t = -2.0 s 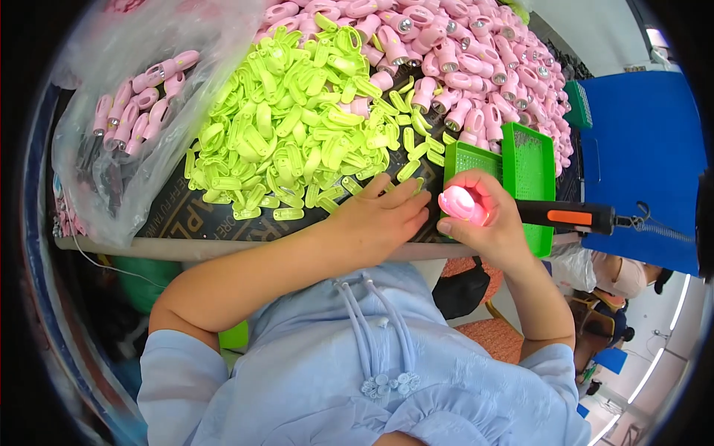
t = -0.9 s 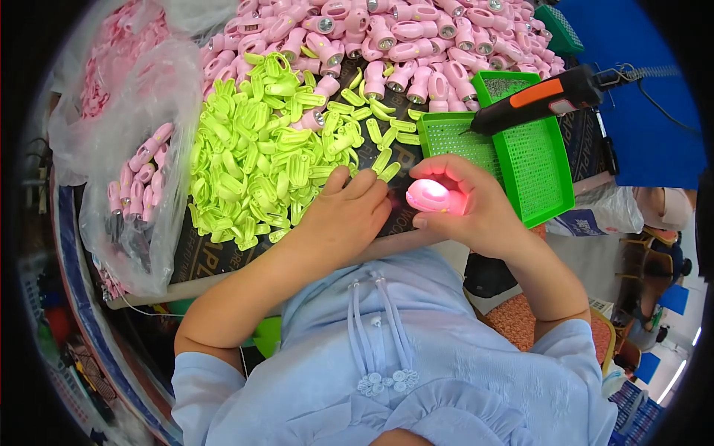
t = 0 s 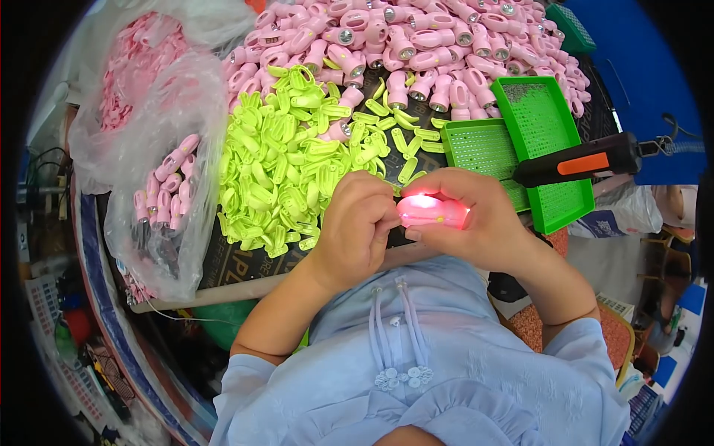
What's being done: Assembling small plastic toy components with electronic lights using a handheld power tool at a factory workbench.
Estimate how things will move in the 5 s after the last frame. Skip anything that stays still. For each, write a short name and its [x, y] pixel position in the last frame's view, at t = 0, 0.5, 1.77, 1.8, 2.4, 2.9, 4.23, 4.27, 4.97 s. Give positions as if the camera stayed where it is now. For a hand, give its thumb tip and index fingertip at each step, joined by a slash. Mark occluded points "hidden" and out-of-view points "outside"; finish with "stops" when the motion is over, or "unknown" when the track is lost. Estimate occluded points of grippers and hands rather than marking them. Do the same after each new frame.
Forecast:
pink toy flashlight: [432, 212] [413, 204] [410, 178] [409, 179] [394, 171] [399, 177] [395, 210] [396, 211] [347, 205]
left hand: [395, 217]/[393, 209] [392, 215]/[387, 207] [392, 191]/[398, 152] [392, 191]/[398, 153] [385, 185]/[385, 148] [388, 190]/[387, 154] [385, 225]/[384, 193] [384, 226]/[383, 194] [357, 212]/[348, 175]
right hand: [411, 234]/[410, 199] [409, 226]/[403, 184] [413, 198]/[407, 159] [412, 197]/[406, 159] [408, 189]/[405, 154] [416, 194]/[410, 158] [411, 241]/[415, 193] [412, 241]/[415, 194] [442, 198]/[447, 169]

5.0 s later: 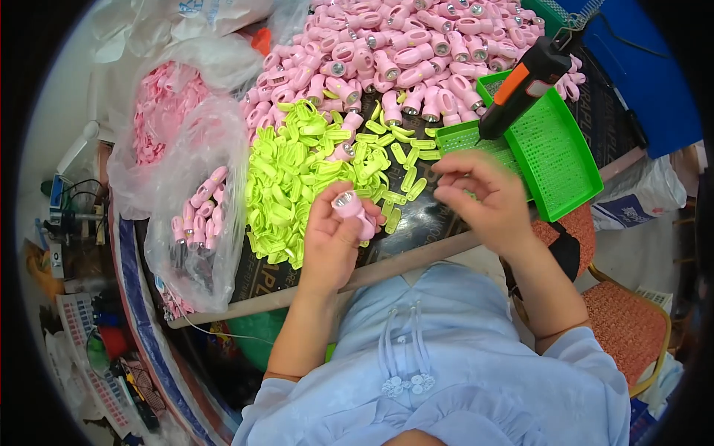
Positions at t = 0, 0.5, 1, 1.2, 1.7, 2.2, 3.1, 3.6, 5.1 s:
pink toy flashlight: [354, 214] hidden hidden hidden [329, 214] [400, 201] [407, 206] [435, 208] [445, 212]
lime green battery cover: [416, 188] [416, 188] [407, 178] [410, 182] [417, 191] [432, 198] [422, 200] [443, 204] hidden
black and orange electric screwdriver: [520, 89] [520, 89] [520, 89] [520, 89] [520, 89] [520, 89] [520, 89] [520, 89] [533, 149]
left hand: [362, 219]/[353, 189] [218, 415]/[223, 400] outside [196, 436]/outside [344, 235]/[318, 203] [405, 219]/[390, 182] [417, 222]/[399, 190] [430, 220]/[434, 199] [437, 233]/[439, 200]
right hand: [436, 198]/[436, 170] [427, 192]/[423, 183] [427, 197]/[416, 192] [421, 196]/[404, 187] [422, 202]/[410, 186] [438, 212]/[428, 184] [434, 221]/[424, 193] [548, 154]/[572, 102] [488, 167]/[507, 148]

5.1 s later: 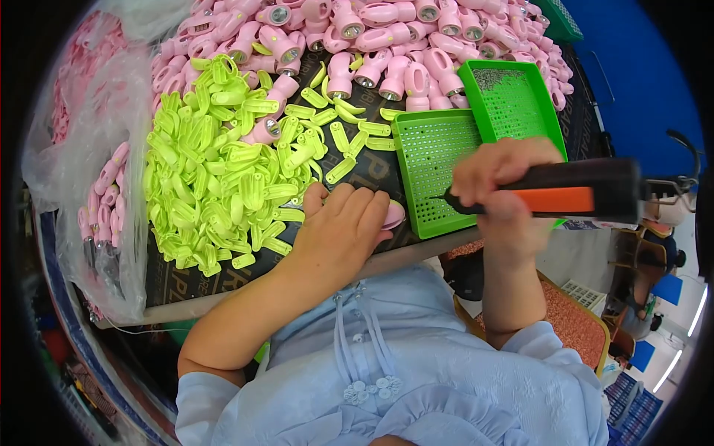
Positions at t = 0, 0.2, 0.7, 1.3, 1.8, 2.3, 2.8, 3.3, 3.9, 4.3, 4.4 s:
black and orange electric screwdriver: [547, 191] [560, 199] [532, 208] [558, 209] [538, 197] [535, 195] [540, 217] [523, 215] [620, 174] [600, 159] [600, 160]
left hand: [377, 237]/[384, 201] [375, 235]/[381, 199] [376, 232]/[376, 194] [372, 232]/[375, 195] [372, 230]/[381, 194] [376, 230]/[379, 193] [374, 227]/[379, 193] [377, 228]/[378, 194] [377, 239]/[394, 222] stops
right hand: [479, 197]/[506, 173] [553, 214]/[527, 175] [459, 228]/[477, 189] [479, 234]/[517, 188] [471, 190]/[492, 176] [458, 186]/[484, 174] [478, 235]/[486, 182] [432, 214]/[465, 191] [592, 140]/[605, 139] [558, 128]/[577, 129] [558, 129]/[578, 130]

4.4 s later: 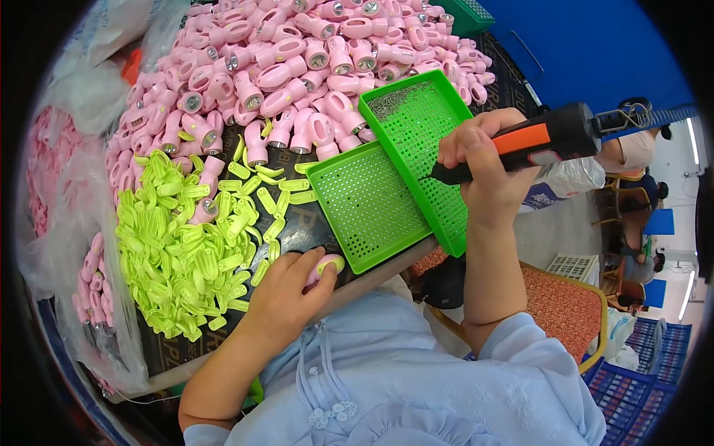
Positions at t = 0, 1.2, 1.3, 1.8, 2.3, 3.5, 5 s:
pink toy flashlight: [324, 268] [336, 265] [336, 264] [337, 263] [282, 262] hidden hidden
lime green battery cover: [328, 263] [337, 263] [337, 262] [338, 262] [285, 256] hidden hidden
black and orange electric screwdriver: [518, 146] [425, 222] [423, 223] [429, 295] [449, 173] [474, 159] [474, 159]
pink toy flashlight: [204, 210] [204, 210] [204, 210] [204, 210] [204, 210] [195, 214] [251, 282]
lime green battery cover: [282, 203] [282, 203] [282, 203] [282, 203] [282, 203] [269, 192] [270, 266]
left hand: [319, 291]/[332, 268] [327, 288]/[339, 273] [328, 288]/[339, 272] [333, 293]/[340, 282] [270, 288]/[277, 267] [193, 228]/[186, 204] [256, 294]/[248, 271]
right hand: [455, 135]/[480, 127] [328, 276]/[352, 240] [329, 276]/[346, 237] [301, 328]/[330, 293] [356, 219]/[388, 167] [279, 197]/[275, 186] [279, 289]/[261, 259]

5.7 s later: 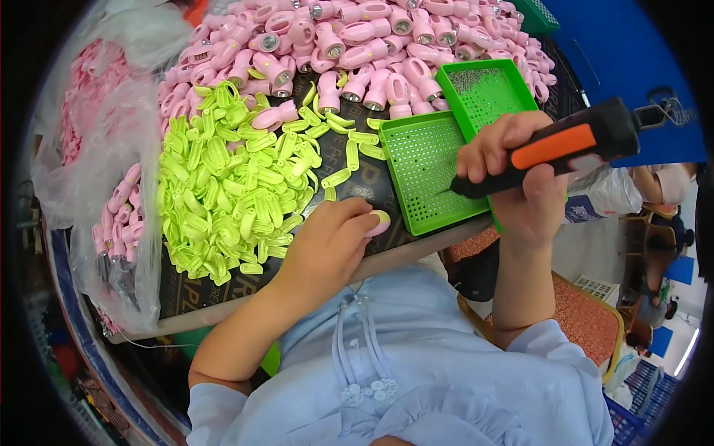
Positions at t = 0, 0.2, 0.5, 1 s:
black and orange electric screwdriver: [549, 149] [534, 165] [518, 163] [536, 169]
right hand: [521, 176]/[507, 142] [457, 180]/[486, 153] [430, 171]/[458, 155] [455, 169]/[488, 148]

